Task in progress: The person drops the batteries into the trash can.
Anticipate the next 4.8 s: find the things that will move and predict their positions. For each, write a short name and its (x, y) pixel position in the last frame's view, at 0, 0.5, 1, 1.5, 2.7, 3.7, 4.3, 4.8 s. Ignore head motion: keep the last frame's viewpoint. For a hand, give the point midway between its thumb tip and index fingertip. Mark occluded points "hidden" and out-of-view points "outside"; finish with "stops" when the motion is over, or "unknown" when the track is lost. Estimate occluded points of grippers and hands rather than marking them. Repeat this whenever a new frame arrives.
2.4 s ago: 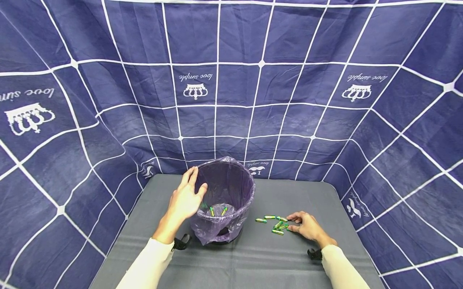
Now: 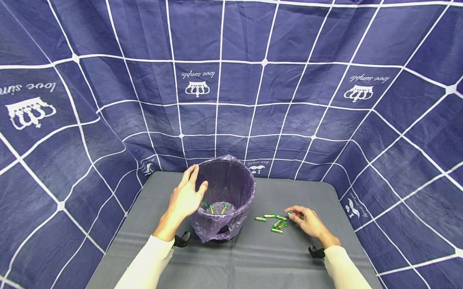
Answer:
green and gold battery: (289, 214) (284, 203) (281, 197) (275, 191) (250, 170) (228, 158) hidden hidden
right hand: (287, 217) (282, 207) (278, 202) (272, 195) (245, 174) (221, 160) (231, 158) (251, 165)

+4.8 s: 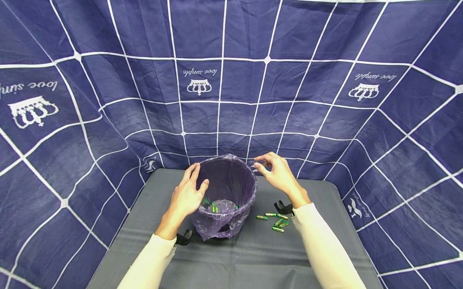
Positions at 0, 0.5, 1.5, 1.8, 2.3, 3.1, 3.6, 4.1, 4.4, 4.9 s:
green and gold battery: (283, 217) (283, 217) (283, 217) (283, 217) (282, 216) (282, 214) (284, 210) (284, 204) (284, 200) (282, 197)
right hand: (252, 164) (268, 178) (282, 211) (281, 215) (281, 219) (281, 217) (283, 214) (283, 209) (282, 202) (279, 200)

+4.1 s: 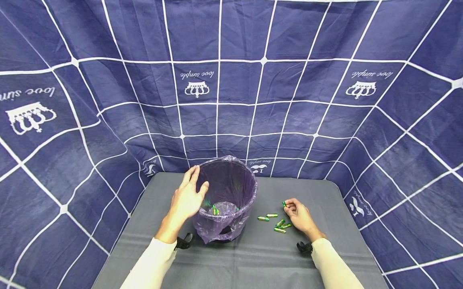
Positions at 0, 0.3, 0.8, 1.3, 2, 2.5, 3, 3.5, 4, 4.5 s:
green and gold battery: (284, 205) (284, 200) (283, 197) (281, 193) (281, 186) (280, 182) (278, 177) (270, 171) (256, 163) (240, 159)
right hand: (284, 209) (283, 203) (280, 200) (277, 196) (277, 189) (276, 184) (273, 180) (264, 173) (250, 166) (234, 161)

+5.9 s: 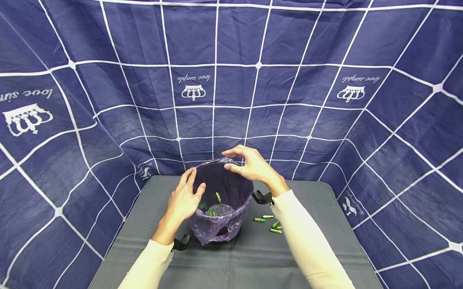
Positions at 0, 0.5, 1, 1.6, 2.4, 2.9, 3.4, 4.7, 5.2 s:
green and gold battery: (260, 220) (260, 220) (260, 220) (260, 220) (260, 220) (260, 220) (259, 220) (261, 207) (261, 200)
right hand: (220, 162) (237, 166) (248, 174) (258, 190) (264, 215) (257, 222) (256, 224) (258, 211) (258, 203)

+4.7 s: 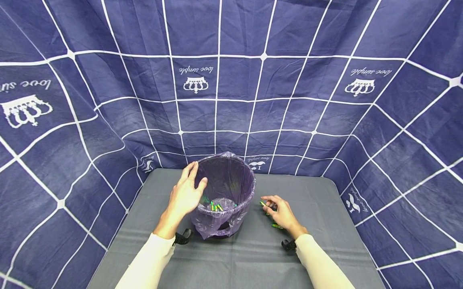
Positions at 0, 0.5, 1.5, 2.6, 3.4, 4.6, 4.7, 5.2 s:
green and gold battery: (263, 204) (263, 197) (265, 182) (259, 162) (239, 158) (229, 154) (230, 153) (210, 200)
right hand: (260, 206) (260, 199) (262, 184) (255, 166) (234, 161) (222, 156) (223, 156) (240, 155)

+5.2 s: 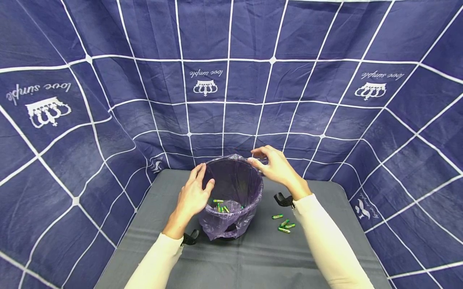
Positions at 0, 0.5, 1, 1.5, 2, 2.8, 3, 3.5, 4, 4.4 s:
right hand: (248, 157) (262, 164) (271, 174) (274, 187) (275, 200) (272, 220) stops

